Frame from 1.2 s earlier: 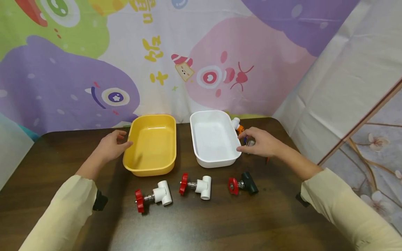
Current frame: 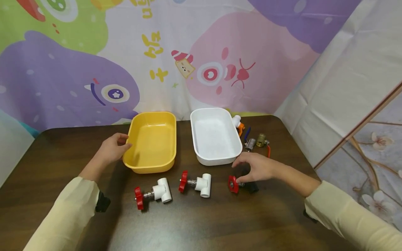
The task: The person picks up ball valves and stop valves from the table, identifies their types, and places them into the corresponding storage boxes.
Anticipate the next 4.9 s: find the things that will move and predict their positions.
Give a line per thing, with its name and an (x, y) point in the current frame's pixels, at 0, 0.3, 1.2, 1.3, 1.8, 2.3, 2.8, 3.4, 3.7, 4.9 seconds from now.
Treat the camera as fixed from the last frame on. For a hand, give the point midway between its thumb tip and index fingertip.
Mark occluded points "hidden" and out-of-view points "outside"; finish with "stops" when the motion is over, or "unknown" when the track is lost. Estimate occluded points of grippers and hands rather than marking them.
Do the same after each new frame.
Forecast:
black stop valve with red handwheel: (242, 183) (243, 182) (242, 183) (242, 183) (241, 182) (238, 175) (231, 165) (216, 158) (212, 155) (195, 151)
right hand: (231, 172) (231, 179) (236, 183) (236, 183) (235, 183) (231, 177) (224, 168) (210, 160) (206, 158) (190, 153)

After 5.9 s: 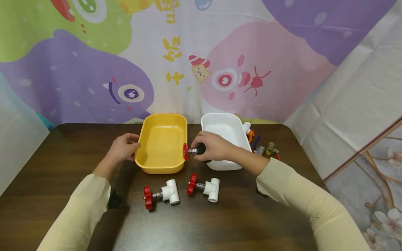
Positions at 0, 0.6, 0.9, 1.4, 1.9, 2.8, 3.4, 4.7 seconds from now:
black stop valve with red handwheel: (197, 150) (192, 149) (190, 149) (181, 149) (177, 149) (171, 151) (167, 153) (164, 158)
right hand: (193, 152) (188, 151) (186, 150) (178, 151) (174, 151) (168, 153) (165, 154) (163, 159)

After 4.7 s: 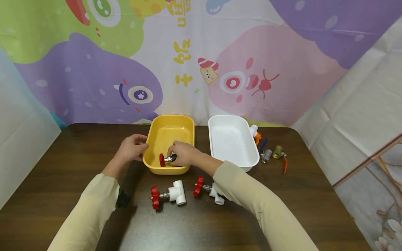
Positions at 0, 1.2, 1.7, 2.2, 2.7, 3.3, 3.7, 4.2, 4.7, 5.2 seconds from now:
right hand: (170, 160) (171, 162) (169, 159) (173, 154) (181, 152) (192, 157) (199, 163) (203, 171) (205, 179) (205, 185)

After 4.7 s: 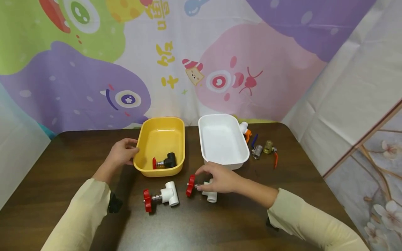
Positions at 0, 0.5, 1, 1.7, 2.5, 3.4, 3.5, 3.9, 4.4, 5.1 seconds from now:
white stop valve with red handwheel: (202, 188) (202, 188) (202, 187) (202, 187) (198, 178) (187, 159) (185, 157) (181, 150) (177, 147) (171, 143)
right hand: (196, 179) (197, 184) (197, 188) (198, 187) (193, 178) (182, 160) (181, 158) (177, 152) (172, 148) (167, 145)

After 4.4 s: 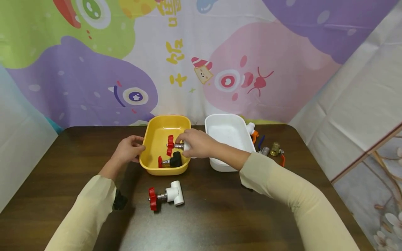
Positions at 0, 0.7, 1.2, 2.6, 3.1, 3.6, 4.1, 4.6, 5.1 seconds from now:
white stop valve with red handwheel: (183, 146) (178, 142) (176, 143) (173, 143) stops
right hand: (179, 147) (174, 143) (173, 144) (170, 144) stops

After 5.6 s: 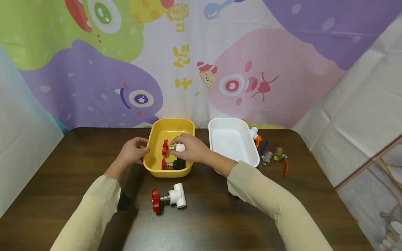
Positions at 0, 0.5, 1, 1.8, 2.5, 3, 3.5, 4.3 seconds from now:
right hand: (171, 148) (171, 155) (167, 168) (166, 189) (166, 196) stops

